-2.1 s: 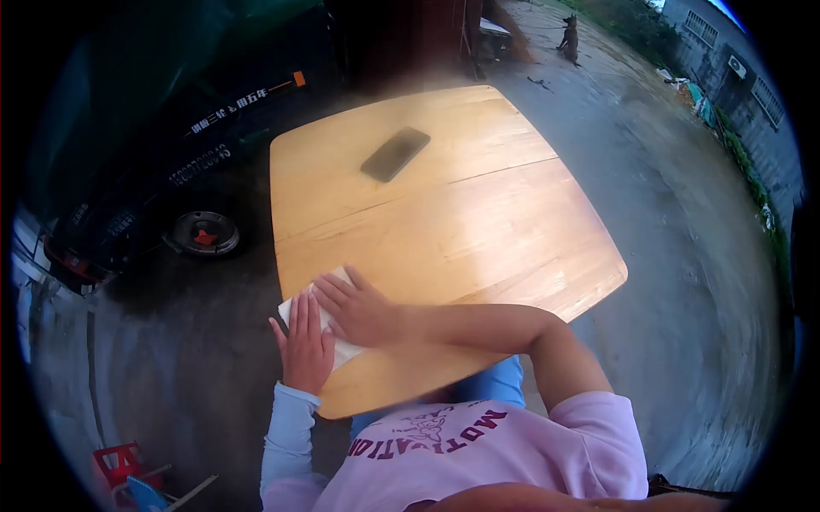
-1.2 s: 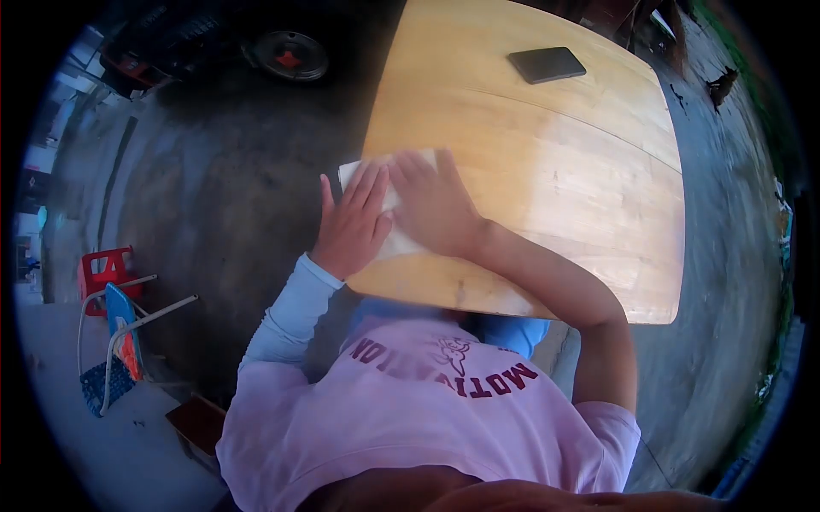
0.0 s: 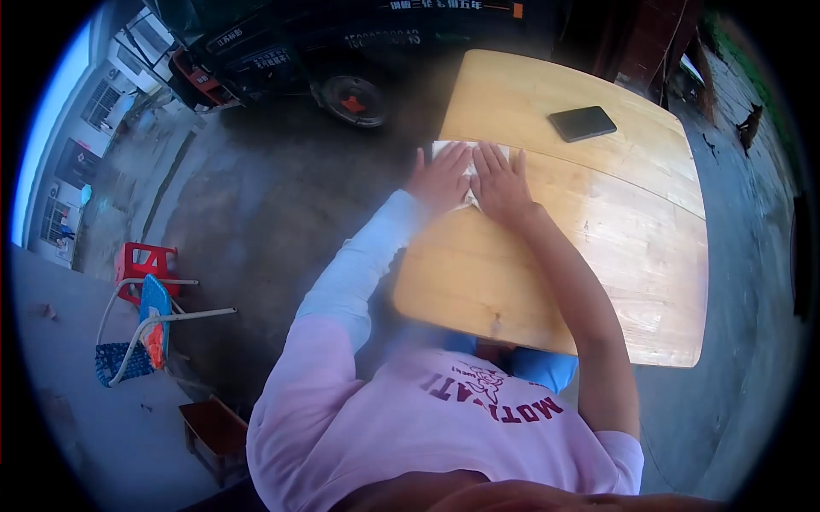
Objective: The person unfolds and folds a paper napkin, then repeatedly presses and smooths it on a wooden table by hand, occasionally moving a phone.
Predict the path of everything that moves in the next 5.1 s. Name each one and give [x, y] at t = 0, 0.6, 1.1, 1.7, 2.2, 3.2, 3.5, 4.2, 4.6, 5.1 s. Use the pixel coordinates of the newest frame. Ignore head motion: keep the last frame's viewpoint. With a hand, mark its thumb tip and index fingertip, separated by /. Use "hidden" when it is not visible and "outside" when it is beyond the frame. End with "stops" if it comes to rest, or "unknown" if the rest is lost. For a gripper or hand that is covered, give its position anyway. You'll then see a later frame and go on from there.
white paper napkin: [469, 172] [489, 272] [517, 180] [536, 209] [540, 277] [557, 305] [595, 216] [564, 270] [555, 191] [528, 251]
left hand: [463, 181]/[467, 154] [483, 292]/[488, 248] [513, 187]/[519, 159] [531, 222]/[540, 188] [526, 294]/[545, 254] [548, 326]/[569, 283] [591, 233]/[599, 202] [551, 288]/[569, 249] [554, 205]/[562, 174] [525, 256]/[540, 219]
right hand: [473, 179]/[478, 151] [494, 289]/[500, 246] [523, 190]/[532, 161] [541, 227]/[552, 190] [543, 296]/[560, 256] unknown

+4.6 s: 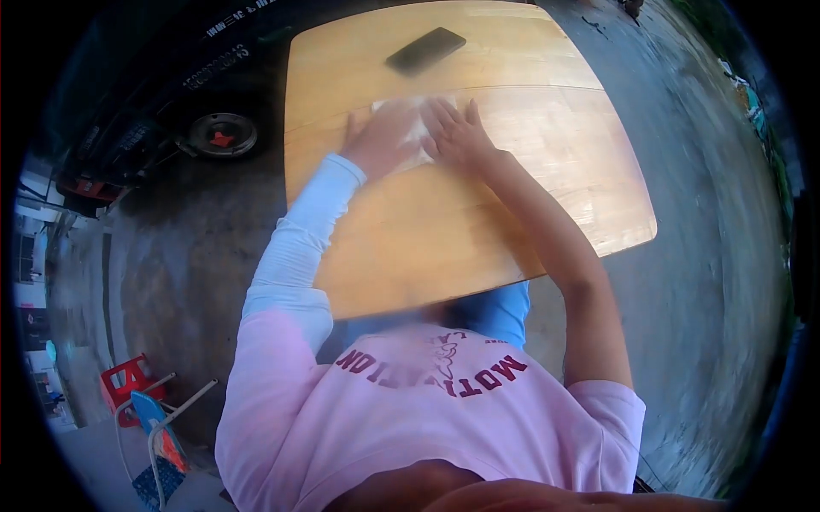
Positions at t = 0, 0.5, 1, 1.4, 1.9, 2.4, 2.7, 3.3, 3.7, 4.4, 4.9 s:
white paper napkin: [415, 132] [405, 206] [372, 146] [369, 231] [334, 167] [328, 189] [313, 163] [341, 245] [401, 147] [458, 128] [481, 227]
left hand: [418, 146]/[416, 111] [406, 212]/[404, 168] [377, 148]/[371, 116] [369, 240]/[360, 196] [331, 172]/[325, 137] [322, 194]/[313, 159] [308, 169]/[301, 140] [345, 250]/[328, 214] [405, 151]/[393, 120] [456, 133]/[453, 104] [478, 243]/[484, 194]
right hand: [429, 141]/[429, 108] [411, 220]/[409, 181] [382, 154]/[376, 123] [385, 247]/[372, 203] [343, 175]/[336, 142] [338, 199]/[329, 163] [318, 176]/[312, 147] [354, 254]/[336, 218] [413, 158]/[407, 123] [469, 138]/[468, 107] [485, 253]/[502, 207]

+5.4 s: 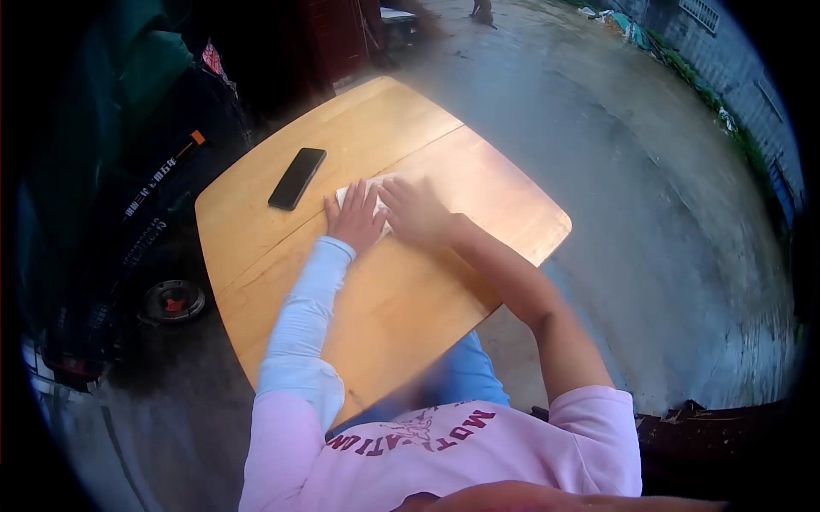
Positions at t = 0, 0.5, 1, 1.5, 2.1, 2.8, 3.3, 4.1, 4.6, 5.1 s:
white paper napkin: [375, 209] [420, 273] [423, 207] [475, 249] [491, 266] [460, 161] [325, 244] [345, 258] [485, 223] [365, 207]
left hand: [383, 213]/[373, 186] [427, 298]/[423, 255] [425, 221]/[424, 188] [478, 266]/[479, 226] [489, 284]/[497, 248] [462, 175]/[456, 152] [329, 258]/[318, 230] [355, 275]/[337, 244] [491, 240]/[485, 209] [374, 218]/[358, 190]
right hand: [391, 218]/[384, 190] [426, 300]/[431, 258] [430, 222]/[434, 191] [486, 261]/[489, 231] [499, 281]/[516, 249] [467, 173]/[468, 153] [331, 244]/[329, 217] [360, 260]/[354, 227] [498, 225]/[500, 202] [370, 210]/[371, 178]

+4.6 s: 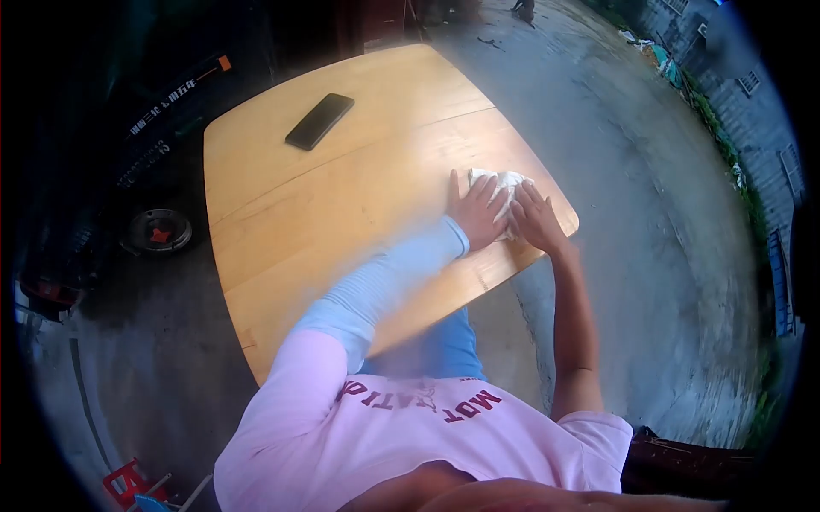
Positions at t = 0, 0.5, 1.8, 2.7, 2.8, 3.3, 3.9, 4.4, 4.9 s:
white paper napkin: [500, 204] [385, 162] [354, 168] [253, 212] [232, 230] [320, 178] [507, 186] [310, 227] [313, 267]
left hand: [503, 220]/[502, 190] [392, 174]/[382, 144] [363, 190]/[347, 162] [258, 231]/[243, 203] [238, 255]/[221, 228] [323, 201]/[310, 173] [512, 202]/[506, 171] [318, 248]/[299, 218] [324, 297]/[298, 260]
right hand: [513, 208]/[517, 187] [389, 166]/[396, 136] [362, 172]/[362, 148] [251, 211]/[251, 188] [228, 238]/[224, 212] [318, 182]/[315, 159] [517, 187]/[523, 162] [316, 230]/[308, 199] [311, 273]/[301, 239]

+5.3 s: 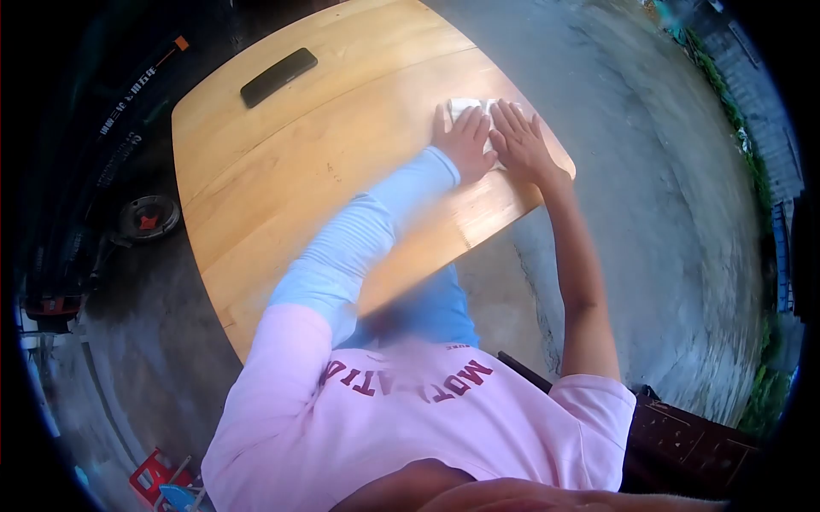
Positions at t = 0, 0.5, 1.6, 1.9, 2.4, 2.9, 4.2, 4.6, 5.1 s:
white paper napkin: [482, 133] [490, 195] [271, 238] [423, 176] [447, 148] [235, 233] [458, 131] [300, 158] [236, 276]
left hand: [491, 154]/[483, 118] [484, 224]/[487, 183] [280, 265]/[257, 229] [427, 204]/[418, 163] [447, 166]/[439, 128] [246, 257]/[219, 231] [456, 152]/[450, 117] [297, 182]/[284, 149] [248, 308]/[219, 282]
right hand: [496, 133]/[496, 107] [492, 200]/[503, 167] [271, 240]/[260, 207] [427, 178]/[428, 141] [449, 145]/[455, 115] [236, 237]/[223, 212] [461, 133]/[465, 105] [298, 161]/[292, 134] [227, 269]/[212, 247]

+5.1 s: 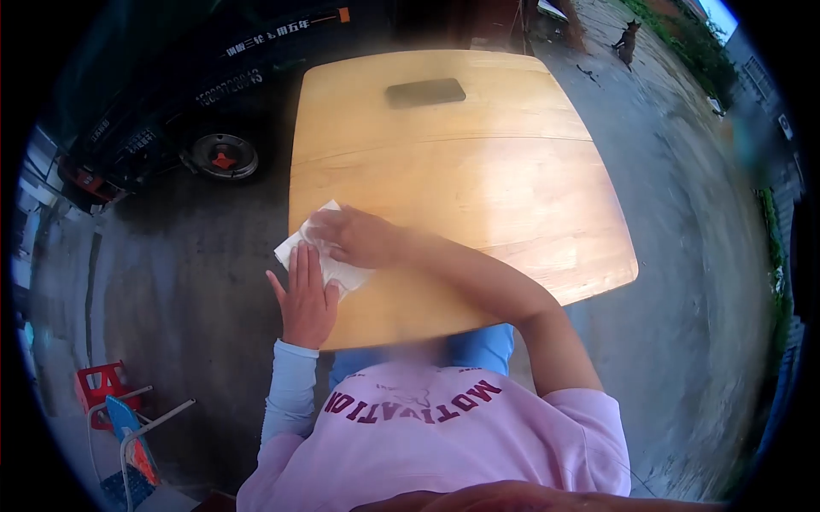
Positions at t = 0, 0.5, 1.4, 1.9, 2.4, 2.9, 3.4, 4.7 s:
black smartphone: [425, 92] [431, 92] [462, 106] stops
right hand: [328, 240]/[318, 214] [384, 100]/[393, 83] [445, 115]/[471, 98] [443, 114]/[467, 97] [444, 115]/[469, 97] [443, 114]/[469, 96] [444, 115]/[470, 97] [457, 134]/[479, 99]

